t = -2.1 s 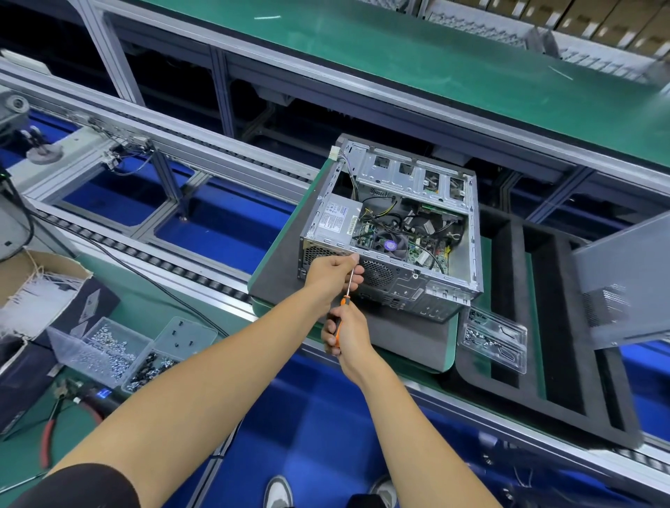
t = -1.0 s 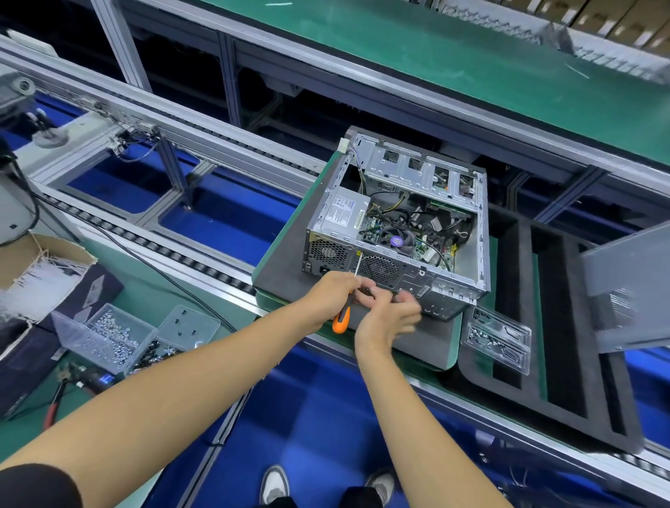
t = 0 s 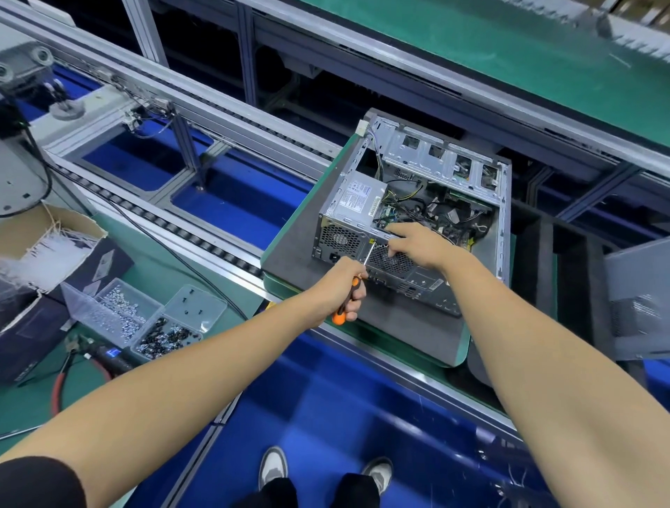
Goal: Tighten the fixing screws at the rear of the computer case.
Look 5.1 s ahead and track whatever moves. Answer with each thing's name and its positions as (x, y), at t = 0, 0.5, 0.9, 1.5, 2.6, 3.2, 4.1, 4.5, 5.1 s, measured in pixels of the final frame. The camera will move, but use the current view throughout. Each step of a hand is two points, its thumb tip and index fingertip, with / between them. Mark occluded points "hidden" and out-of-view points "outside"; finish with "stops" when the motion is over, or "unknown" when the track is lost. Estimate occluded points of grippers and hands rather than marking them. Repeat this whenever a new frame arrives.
orange and black screwdriver: (355, 284) (354, 265) (358, 282) (365, 284) (361, 265) (359, 267) (359, 282) (361, 268) (361, 261)
left hand: (365, 274)/(363, 287) (356, 263)/(351, 274) (368, 267)/(384, 269) (374, 275)/(376, 281) (360, 262)/(356, 269) (359, 280)/(351, 275) (370, 272)/(380, 274) (358, 278)/(349, 269) (355, 276)/(349, 263)
right hand: (388, 251)/(384, 258) (389, 245)/(382, 232) stops

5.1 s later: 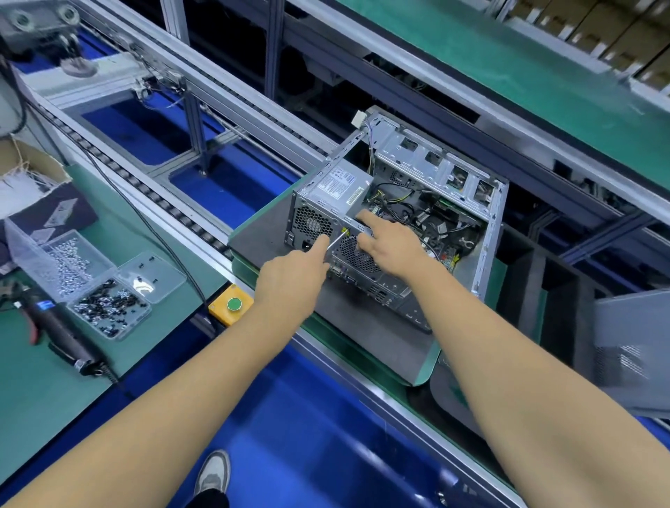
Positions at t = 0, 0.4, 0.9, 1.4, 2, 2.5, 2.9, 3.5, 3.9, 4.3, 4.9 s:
orange and black screwdriver: (328, 248) (328, 265) (328, 252) (327, 249) (319, 261) (326, 259) (336, 240) (305, 254) (287, 262) (278, 292) (284, 299)
left hand: (318, 263)/(314, 248) (335, 261)/(342, 263) (321, 255)/(329, 262) (321, 251)/(320, 249) (326, 259)/(322, 259) (331, 256)/(336, 265) (325, 265)/(330, 254) (315, 277)/(331, 237) (285, 262)/(285, 264) (280, 291)/(282, 290) (286, 298)/(288, 298)
right hand: (362, 238)/(356, 224) (362, 237)/(356, 222) (362, 237)/(357, 219) (362, 237)/(356, 220) (362, 237)/(360, 225) (362, 236)/(358, 221) (362, 238)/(357, 220) (363, 236)/(360, 219) (346, 262)/(359, 243) (320, 301)/(324, 279) (324, 287)/(329, 289)

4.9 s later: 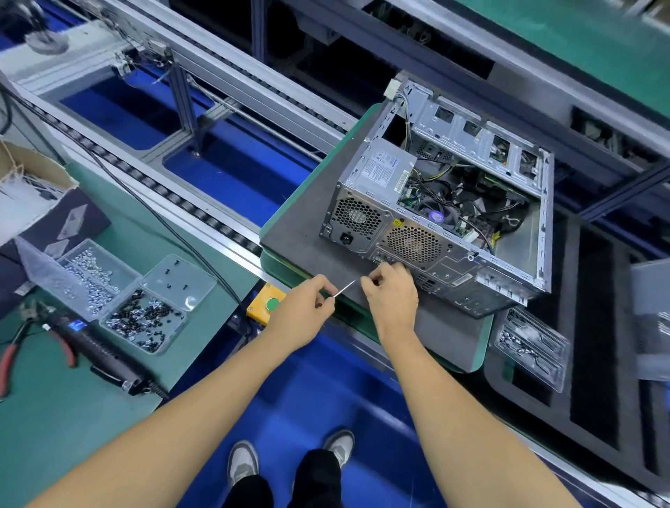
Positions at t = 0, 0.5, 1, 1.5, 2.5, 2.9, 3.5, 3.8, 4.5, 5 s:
orange and black screwdriver: (331, 299) (340, 307) (325, 309) (325, 306) (344, 287) (342, 290) (346, 278) (360, 272) (365, 268) (365, 265)
left hand: (333, 297)/(336, 297) (343, 304)/(346, 303) (354, 283)/(359, 297) (348, 281)/(350, 303) (343, 290)/(340, 300) (339, 290)/(327, 297) (343, 278)/(346, 290) (356, 270)/(367, 277) (362, 266)/(372, 273) (360, 265)/(372, 271)
right hand: (368, 280)/(372, 282) (383, 279)/(378, 274) (354, 287)/(375, 261) (354, 287)/(355, 294) (359, 277)/(364, 281) (359, 281)/(362, 282) (386, 269)/(395, 261) (403, 219)/(411, 210) (406, 225)/(405, 240) (407, 224)/(407, 239)

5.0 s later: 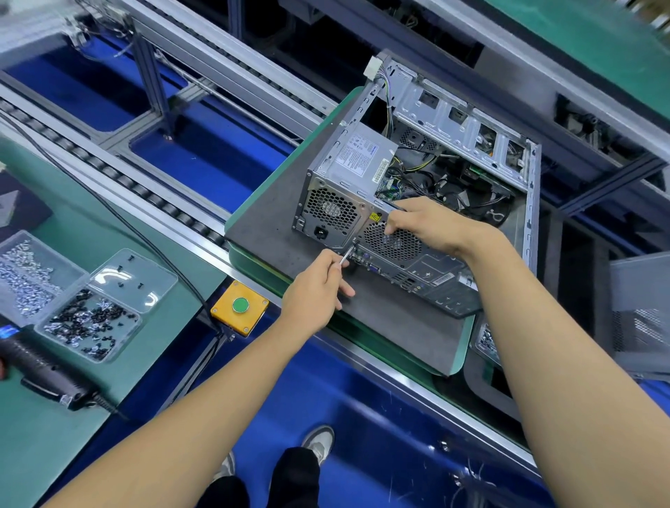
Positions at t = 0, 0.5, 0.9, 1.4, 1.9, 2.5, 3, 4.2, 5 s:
orange and black screwdriver: (340, 263) (343, 264) (343, 276) (344, 293) (346, 261) (342, 293) (336, 290) (338, 288) (332, 290)
left hand: (335, 263)/(347, 269) (340, 264)/(351, 269) (337, 267)/(354, 277) (358, 265)/(350, 276) (351, 257)/(348, 265) (356, 258)/(357, 264) (358, 260)/(356, 263) (350, 287)/(338, 292) (343, 277)/(348, 307)
right hand: (385, 219)/(385, 235) (387, 222)/(388, 237) (385, 222)/(385, 240) (385, 219)/(382, 238) (383, 219)/(385, 237) (380, 220)/(386, 238) (391, 206)/(389, 190) (322, 319)/(317, 335) (334, 285)/(322, 297)

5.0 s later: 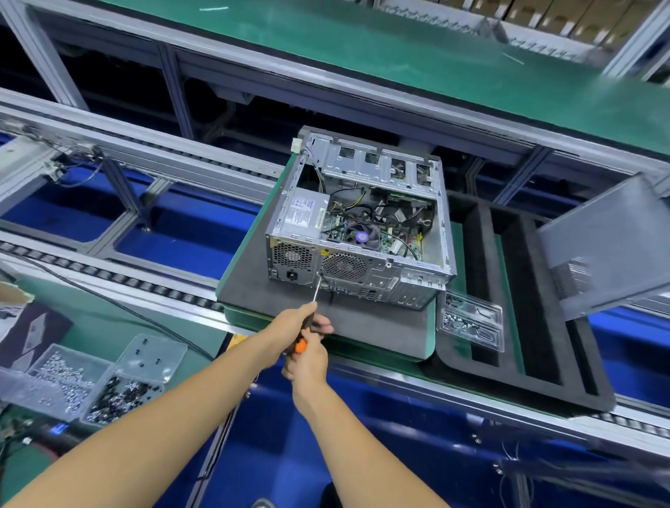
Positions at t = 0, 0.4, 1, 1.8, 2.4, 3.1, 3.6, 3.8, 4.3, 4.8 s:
left hand: (316, 305)/(327, 327) (329, 310)/(312, 328) (327, 309)/(313, 332) (322, 311)/(313, 332) (331, 314)/(315, 336) (326, 310)/(314, 333) (326, 314)/(319, 315) (332, 312)/(308, 311) (330, 310)/(318, 308) (329, 318)/(323, 311)
right hand: (309, 313)/(302, 324) (311, 324)/(301, 322) (307, 324)/(292, 327) (304, 331)/(297, 332) (308, 331)/(302, 334) (308, 327)/(306, 342) (298, 328)/(296, 335) (304, 326)/(303, 336) (303, 336)/(303, 342) (304, 329)/(301, 334)

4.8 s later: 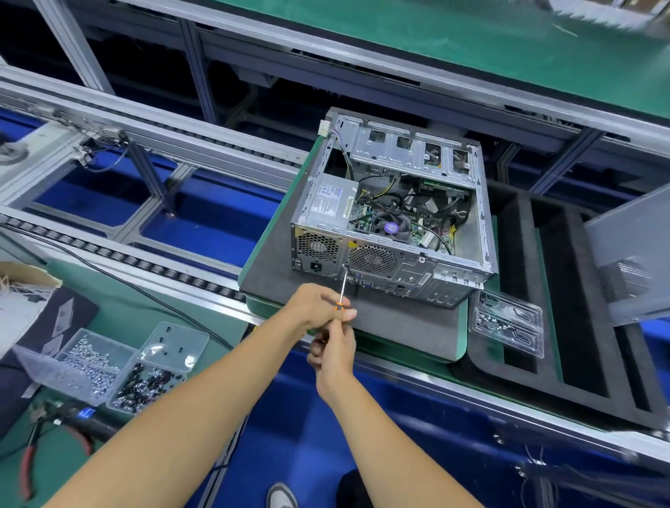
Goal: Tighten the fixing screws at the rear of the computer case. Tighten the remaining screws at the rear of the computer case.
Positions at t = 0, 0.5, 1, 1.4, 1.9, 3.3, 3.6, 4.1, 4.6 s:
orange and black screwdriver: (339, 308) (374, 322) (517, 318) (535, 309) (525, 303) stops
left hand: (355, 314)/(349, 306) (374, 308)/(374, 320) (491, 329)/(488, 323) (502, 321)/(498, 319) (507, 326)/(498, 328) (512, 327)/(513, 329) (517, 325)/(513, 325) (490, 299)/(497, 296) (506, 321)/(505, 316)
right hand: (328, 324)/(325, 329) (374, 345)/(373, 348) (524, 334)/(528, 334) (543, 329)/(547, 327) (535, 322)/(541, 321) (532, 317)/(535, 315) stops

